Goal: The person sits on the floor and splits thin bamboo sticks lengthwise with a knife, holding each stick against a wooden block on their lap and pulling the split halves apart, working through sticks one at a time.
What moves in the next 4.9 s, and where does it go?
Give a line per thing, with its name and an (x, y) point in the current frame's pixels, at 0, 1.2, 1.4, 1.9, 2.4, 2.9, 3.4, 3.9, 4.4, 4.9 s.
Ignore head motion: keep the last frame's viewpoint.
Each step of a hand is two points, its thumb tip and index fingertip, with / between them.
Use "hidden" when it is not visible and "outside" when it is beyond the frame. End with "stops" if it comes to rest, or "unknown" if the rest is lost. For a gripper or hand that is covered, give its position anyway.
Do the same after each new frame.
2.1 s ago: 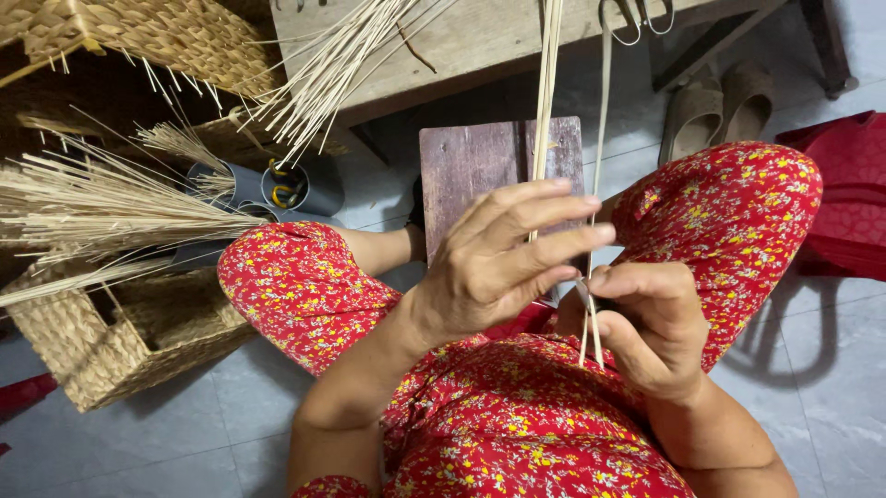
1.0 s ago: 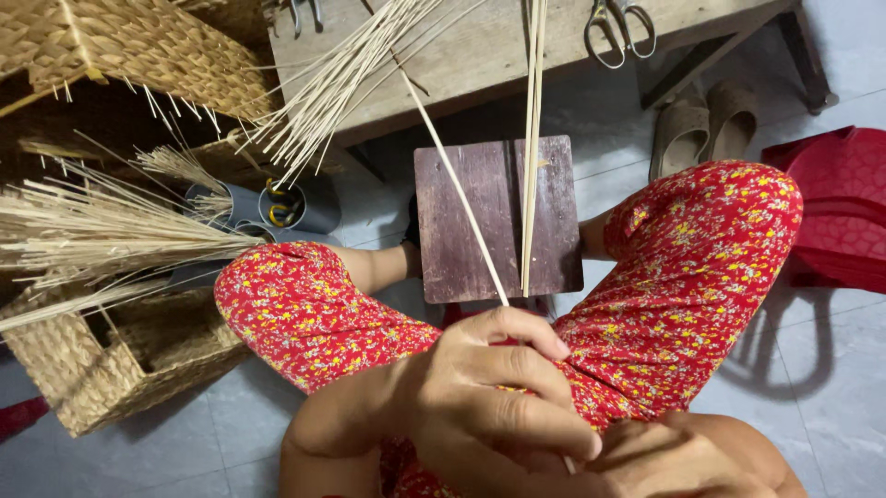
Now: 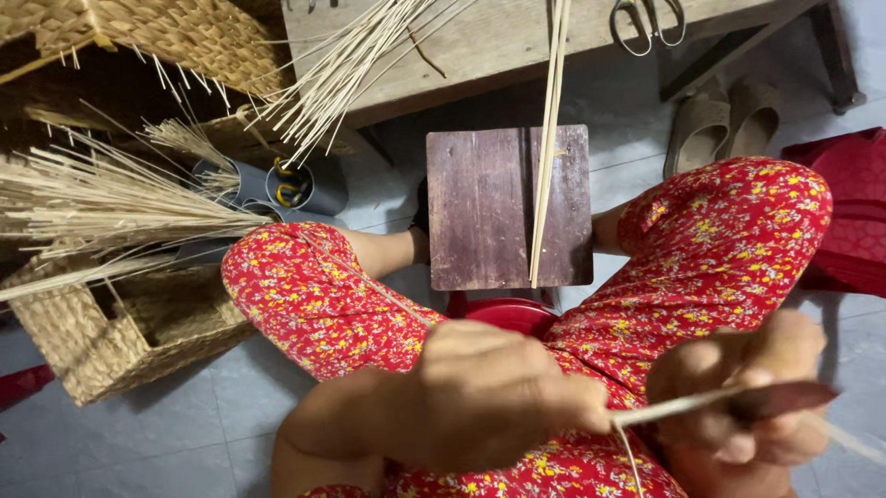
small knife with black handle: (768, 403) (695, 291) (705, 314) (624, 321) (663, 262) (798, 344) (608, 316) (623, 225) (603, 268) (612, 212)
long pale bamboo stick: (588, 419) (571, 317) (568, 299) (573, 299) (549, 235) (541, 252) (551, 250) (540, 205) (562, 204) (543, 178)
left hand: (588, 427)/(592, 401) (572, 319)/(562, 312) (559, 297)/(551, 294) (556, 300)/(548, 294) (540, 239)/(532, 237) (525, 254)/(520, 252) (536, 254)/(535, 248) (524, 209)/(522, 208) (526, 211)/(525, 212) (523, 184)/(519, 190)
right hand: (792, 414)/(770, 385) (705, 320)/(674, 272) (730, 339)/(694, 276) (649, 333)/(615, 286) (681, 248)/(653, 188) outside (591, 289)/(569, 242) (632, 198)/(605, 169) (589, 229)/(567, 198) (617, 177)/(597, 149)

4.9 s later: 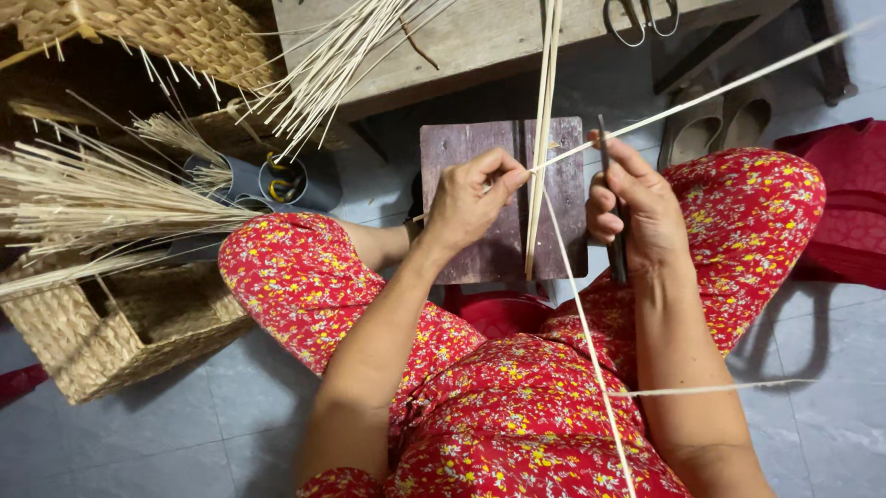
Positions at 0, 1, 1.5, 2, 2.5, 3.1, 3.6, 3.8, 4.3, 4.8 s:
small knife with black handle: (611, 201) (590, 196) (578, 206) (583, 206) (565, 205) (551, 206) (554, 206) (559, 191) (557, 177) (555, 162)
long pale bamboo stick: (541, 167) (538, 157) (547, 153) (534, 151) (533, 157) (527, 162) (530, 165) (527, 235) (471, 300) (439, 298)
split bamboo strip: hidden hidden hidden hidden hidden hidden hidden hidden (567, 324) (453, 340)
left hand: (522, 174)/(517, 179) (518, 166)/(514, 172) (500, 173)/(499, 177) (512, 160)/(509, 166) (506, 163)/(509, 168) (514, 163)/(514, 169) (513, 160)/(513, 164) (497, 147)/(500, 147) (515, 169)/(517, 187) (513, 198)/(527, 208)
right hand: (615, 166)/(596, 138) (588, 165)/(572, 137) (568, 175)/(553, 154) (571, 165)/(558, 141) (550, 173)/(535, 155) (533, 179)/(516, 161) (539, 174)/(522, 158) (545, 156)/(538, 129) (526, 167)/(512, 134) (549, 163)/(554, 109)

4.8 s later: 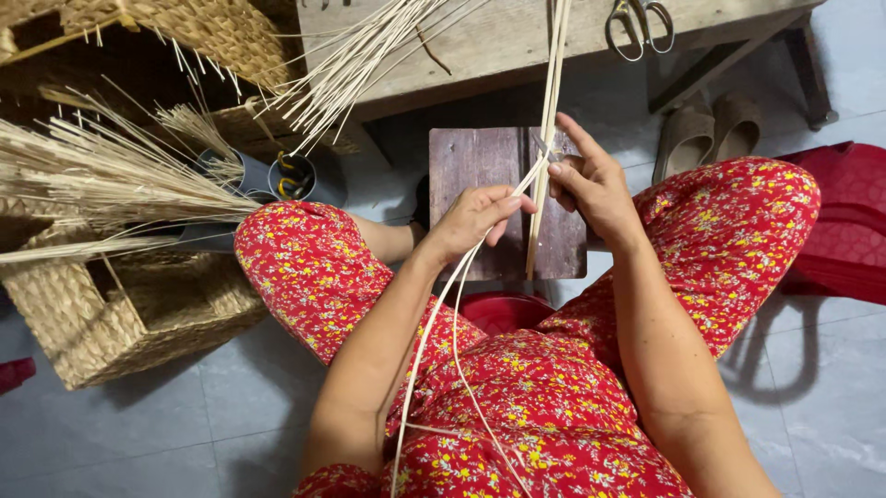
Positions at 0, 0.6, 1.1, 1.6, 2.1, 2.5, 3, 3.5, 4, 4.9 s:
small knife with black handle: (559, 169) (565, 191) (563, 244) (629, 166) (694, 91) (683, 68) (583, 12) (475, 200) (509, 253) (550, 209)
long pale bamboo stick: (443, 297) (441, 298) (456, 290) (462, 297) (391, 283) (335, 255) (363, 224) (441, 203) (472, 225) (472, 256)
split bamboo strip: (455, 339) (440, 346) (465, 339) (498, 310) (582, 115) (596, 45) (567, 8) hidden hidden hidden
left hand: (519, 201)/(531, 212) (514, 219)/(524, 235) (501, 210)/(515, 214) (515, 222)/(530, 216) (460, 214)/(468, 216) (340, 166)/(352, 168) (338, 141)/(354, 125) (415, 106)/(418, 88) (440, 74)/(439, 44) (527, 167)/(530, 136)
right hand: (554, 170)/(559, 119) (554, 172)/(552, 138) (536, 185)/(524, 176) (544, 153)/(542, 163) outside/(727, 15) outside outside (442, 193)/(435, 200) (480, 239)/(476, 249) (559, 181)/(549, 144)

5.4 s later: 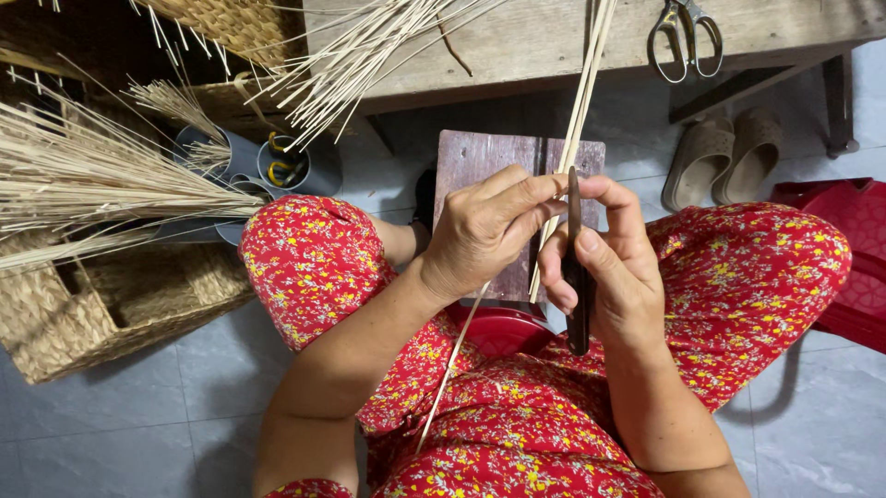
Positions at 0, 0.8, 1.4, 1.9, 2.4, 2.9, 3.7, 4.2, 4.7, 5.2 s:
small knife with black handle: (576, 260) (571, 264) (569, 261) (563, 258) (566, 260) (574, 260) (541, 277) (541, 263) (524, 255) (523, 261)
long pale bamboo stick: (480, 297) (470, 303) (467, 307) (465, 305) (463, 306) (449, 312) (467, 312) (510, 232) (495, 176) (497, 169)
left hand: (556, 207)/(565, 176) (535, 204)/(565, 176) (540, 204)/(559, 181) (538, 201)/(544, 190) (539, 207)/(544, 198) (554, 216)/(560, 206) (537, 168)/(525, 176) (531, 182)/(530, 127) (503, 97)/(510, 94) (504, 135)/(501, 116)
right hand: (589, 233)/(583, 187) (583, 240)/(579, 192) (582, 232)/(577, 192) (573, 228)/(567, 190) (570, 226)/(565, 196) (581, 228)/(574, 199) (525, 235)/(519, 219) (531, 212)/(523, 203) (508, 213)/(502, 208) (507, 226)/(504, 221)

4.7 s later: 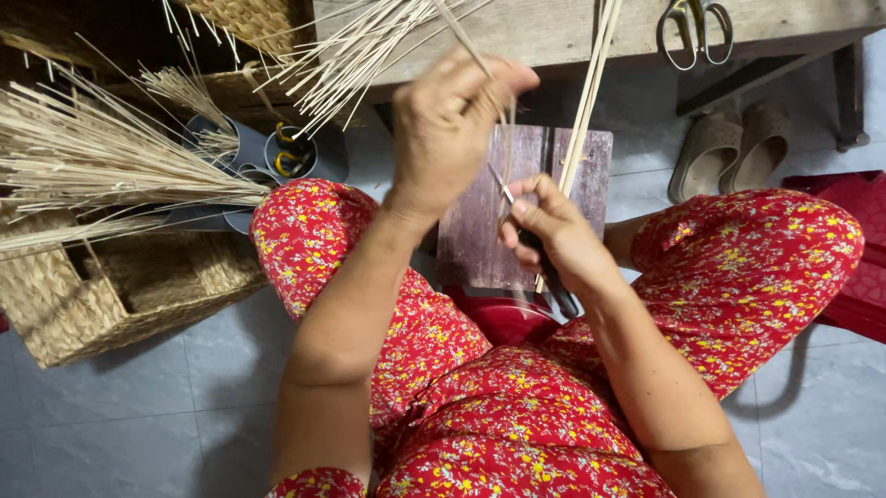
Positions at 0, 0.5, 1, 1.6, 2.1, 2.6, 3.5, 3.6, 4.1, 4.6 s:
small knife with black handle: (533, 242) (532, 249) (524, 274) (548, 209) (548, 220) (551, 218) (490, 278) (484, 282) (506, 242) (503, 254)
long pale bamboo stick: (505, 159) (507, 154) (487, 111) (529, 132) (545, 127) (563, 100) (450, 100) (438, 116) (501, 167) (501, 76)
thin bamboo sliver: hidden hidden hidden (527, 90) (516, 120) (412, 1) hidden hidden hidden hidden
left hand: (516, 74)/(524, 71) (515, 118)/(512, 100) (487, 79)/(498, 85) (534, 145)/(538, 138) (519, 139)/(527, 135) (418, 18)/(415, 13) outside outside (521, 117)/(536, 101) (502, 82)/(508, 76)
right hand: (517, 199)/(511, 195) (515, 214)/(513, 209) (507, 231)/(504, 231) (525, 179)/(529, 190) (535, 176)/(533, 182) (542, 180)/(539, 183) (460, 268)/(462, 271) (457, 276)/(459, 280) (489, 220)/(484, 223) (480, 221)/(464, 220)

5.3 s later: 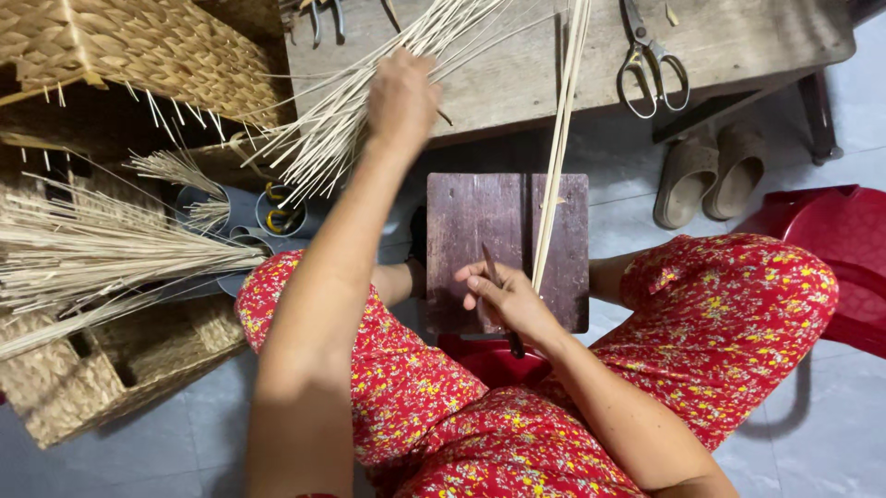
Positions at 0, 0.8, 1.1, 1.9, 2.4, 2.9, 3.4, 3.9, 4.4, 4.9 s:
small knife with black handle: (501, 299) (566, 262) (577, 244) (526, 304) (544, 333) (642, 348) (627, 381) (622, 385) stops
flat pale bamboo stick: (558, 138) (541, 160) (523, 150) (522, 262) (499, 266) (501, 298) (502, 302) (497, 300) stops
left hand: (435, 88)/(433, 67) (538, 196)/(532, 199) (517, 180)/(513, 176) (562, 260)/(566, 239) (562, 260)/(577, 245) (581, 308)/(599, 301) (579, 329)/(588, 321) (582, 333)/(591, 323) (584, 336)/(594, 322) unknown
right hand: (473, 279)/(461, 278) (553, 217)/(559, 200) (563, 212)/(564, 192) (513, 255)/(509, 267) (517, 319)/(510, 317) (662, 366)/(622, 316) (661, 395)/(601, 323) (657, 395)/(607, 326) (658, 394)/(597, 329) (658, 398)/(599, 338)

